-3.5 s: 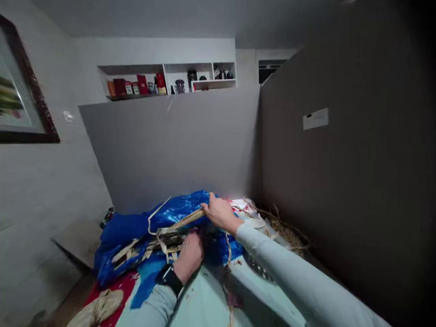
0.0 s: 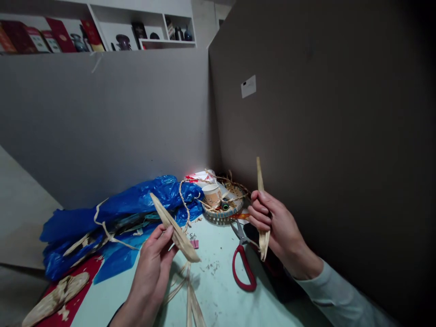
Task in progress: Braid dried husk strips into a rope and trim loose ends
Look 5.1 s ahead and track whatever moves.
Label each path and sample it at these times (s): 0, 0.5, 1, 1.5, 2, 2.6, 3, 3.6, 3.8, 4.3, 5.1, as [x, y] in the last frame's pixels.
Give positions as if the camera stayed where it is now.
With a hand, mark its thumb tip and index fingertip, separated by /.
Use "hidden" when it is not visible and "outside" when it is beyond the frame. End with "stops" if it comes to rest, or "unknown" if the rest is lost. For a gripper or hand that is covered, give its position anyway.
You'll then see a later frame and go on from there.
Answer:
wide dried corn husk: [174, 229] [220, 269] [279, 296] [199, 256] [194, 248] [207, 246] [207, 250] [205, 249] [205, 248] [206, 252] [229, 207]
narrow folded corn husk: [262, 209] [222, 198] [257, 186] [235, 186] [239, 186] [243, 190] stops
left hand: [174, 228]/[174, 225] [226, 264]/[230, 264] [256, 315]/[255, 321] [200, 240]/[203, 233] [195, 234]/[197, 231] [205, 241]/[203, 244] [209, 245]/[207, 237] [209, 246]/[205, 231] [208, 247]/[204, 236] [209, 255]/[208, 243] [146, 221]/[143, 226]
right hand: [257, 191]/[257, 198] [219, 202]/[218, 211] [250, 172]/[251, 179] [227, 189]/[227, 185] [223, 192]/[222, 187] [205, 242]/[211, 247] [205, 248]/[211, 249] [204, 250]/[212, 248] [200, 253]/[210, 245] [200, 258]/[209, 251] [229, 206]/[229, 204]

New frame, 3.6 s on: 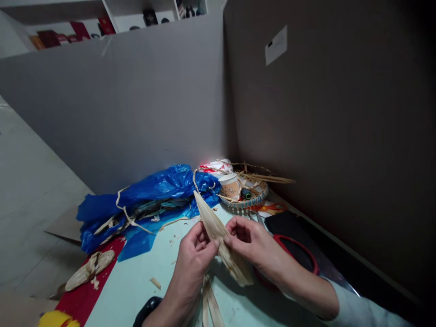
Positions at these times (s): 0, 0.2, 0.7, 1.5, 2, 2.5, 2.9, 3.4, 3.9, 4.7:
wide dried corn husk: [221, 239] [220, 238] [222, 243] [249, 195] [224, 246] [221, 246] [223, 245] [210, 228] [208, 233] [220, 270]
thin dried husk strip: hidden hidden hidden hidden hidden hidden hidden [228, 240] [256, 181] [254, 182]
thin dried husk strip: hidden hidden hidden [159, 189] [208, 220] [209, 224] [211, 220] [203, 213] [191, 218] hidden
left hand: [226, 237]/[221, 220] [225, 237]/[219, 225] [225, 246]/[225, 233] [159, 206]/[155, 210] [228, 231]/[224, 223] [225, 234]/[225, 231] [226, 239]/[226, 233] [214, 228]/[212, 229] [208, 222]/[205, 220] [225, 237]/[236, 251]
right hand: [220, 240]/[229, 239] [215, 243]/[227, 235] [216, 248]/[226, 242] [249, 193]/[249, 192] [218, 255]/[226, 248] [219, 240]/[226, 248] [220, 244]/[227, 250] [224, 242]/[228, 252] [265, 186]/[261, 184] [250, 211]/[245, 208]

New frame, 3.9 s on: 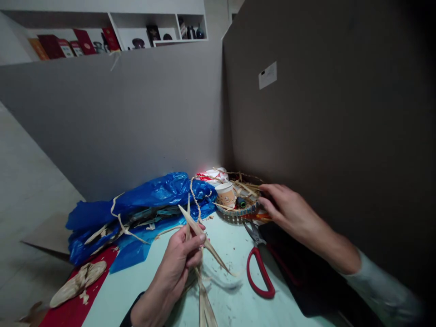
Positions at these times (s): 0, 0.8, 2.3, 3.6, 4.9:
wide dried corn husk: [206, 243] [217, 279] hidden hidden hidden
thin dried husk strip: [251, 192] [249, 193] [259, 212] stops
thin dried husk strip: [189, 227] hidden [263, 241] stops
braided husk rope: [199, 216] [199, 216] [194, 234] stops
left hand: [206, 232]/[203, 229] [222, 245]/[233, 259] [203, 262]/[201, 262] [210, 270]/[210, 278] [210, 268]/[208, 278]
right hand: [259, 197]/[255, 195] [245, 221]/[241, 218] [207, 280]/[213, 286] [206, 286]/[209, 286] [210, 268]/[211, 288]

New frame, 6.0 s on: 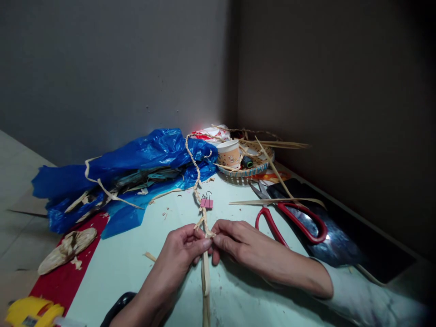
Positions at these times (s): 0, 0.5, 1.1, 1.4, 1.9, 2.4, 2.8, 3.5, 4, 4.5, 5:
left hand: [215, 239]/[207, 245] [217, 233]/[209, 242] [213, 234]/[209, 253] [212, 233]/[207, 255] [212, 237]/[207, 257] [212, 244]/[213, 261] [209, 242]/[210, 260] [209, 281]/[218, 253] [213, 237]/[223, 240] [216, 240]/[216, 250] [223, 236]/[210, 251]
right hand: [212, 232]/[216, 252] [216, 247]/[225, 255] [217, 243]/[224, 261] [229, 269]/[212, 264] [208, 239]/[214, 254] [213, 235]/[214, 254] [213, 233]/[211, 255] [209, 240]/[215, 259] [212, 237]/[219, 253] [217, 237]/[217, 235] [225, 241]/[232, 257]

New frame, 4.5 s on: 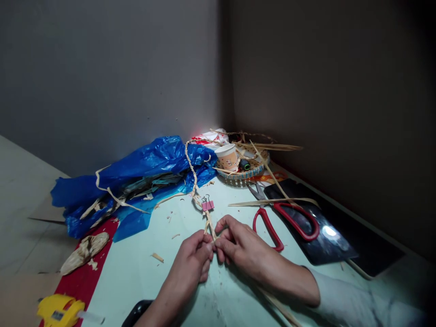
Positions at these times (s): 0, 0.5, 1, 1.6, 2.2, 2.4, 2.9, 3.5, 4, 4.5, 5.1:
thin dried husk strip: [272, 202] [272, 202] [272, 202] [272, 202] [272, 202] [272, 202] [272, 202] [272, 202] [272, 202] [252, 203] [251, 245]
left hand: [216, 241]/[216, 249] [221, 236]/[210, 250] [220, 240]/[217, 251] [218, 243]/[220, 248] [210, 246]/[212, 268] [215, 262]/[224, 263] [205, 249]/[213, 251] [217, 241]/[215, 255] [217, 243]/[219, 252] [217, 242]/[217, 250] [217, 242]/[217, 247]
right hand: [217, 238]/[216, 235] [223, 241]/[230, 256] [234, 276]/[219, 268] [217, 247]/[220, 262] [216, 243]/[227, 265] [216, 247]/[229, 264] [214, 242]/[219, 270] [216, 245]/[209, 244] [220, 248]/[219, 255] [252, 199]/[251, 206] [224, 228]/[230, 233]

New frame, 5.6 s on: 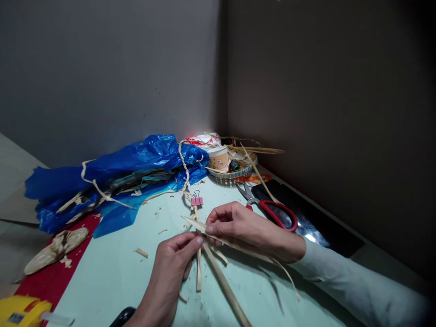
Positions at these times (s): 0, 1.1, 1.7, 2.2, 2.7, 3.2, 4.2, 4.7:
thin dried husk strip: [242, 248] [208, 241] [209, 246] [222, 280] [234, 272] [207, 242] [208, 238] [205, 246]
left hand: [206, 235]/[208, 240] [205, 237]/[213, 236] [207, 237]/[209, 233] [206, 236]/[209, 233] [207, 240]/[204, 231] [208, 241]/[203, 239] [208, 237]/[206, 244] [207, 239]/[209, 238]
right hand: [203, 230]/[209, 237] [219, 254]/[222, 261] [219, 268]/[219, 271] [207, 241]/[205, 245] [214, 242]/[205, 235] [213, 241]/[219, 257] [219, 239]/[216, 252] [217, 255]/[211, 263]

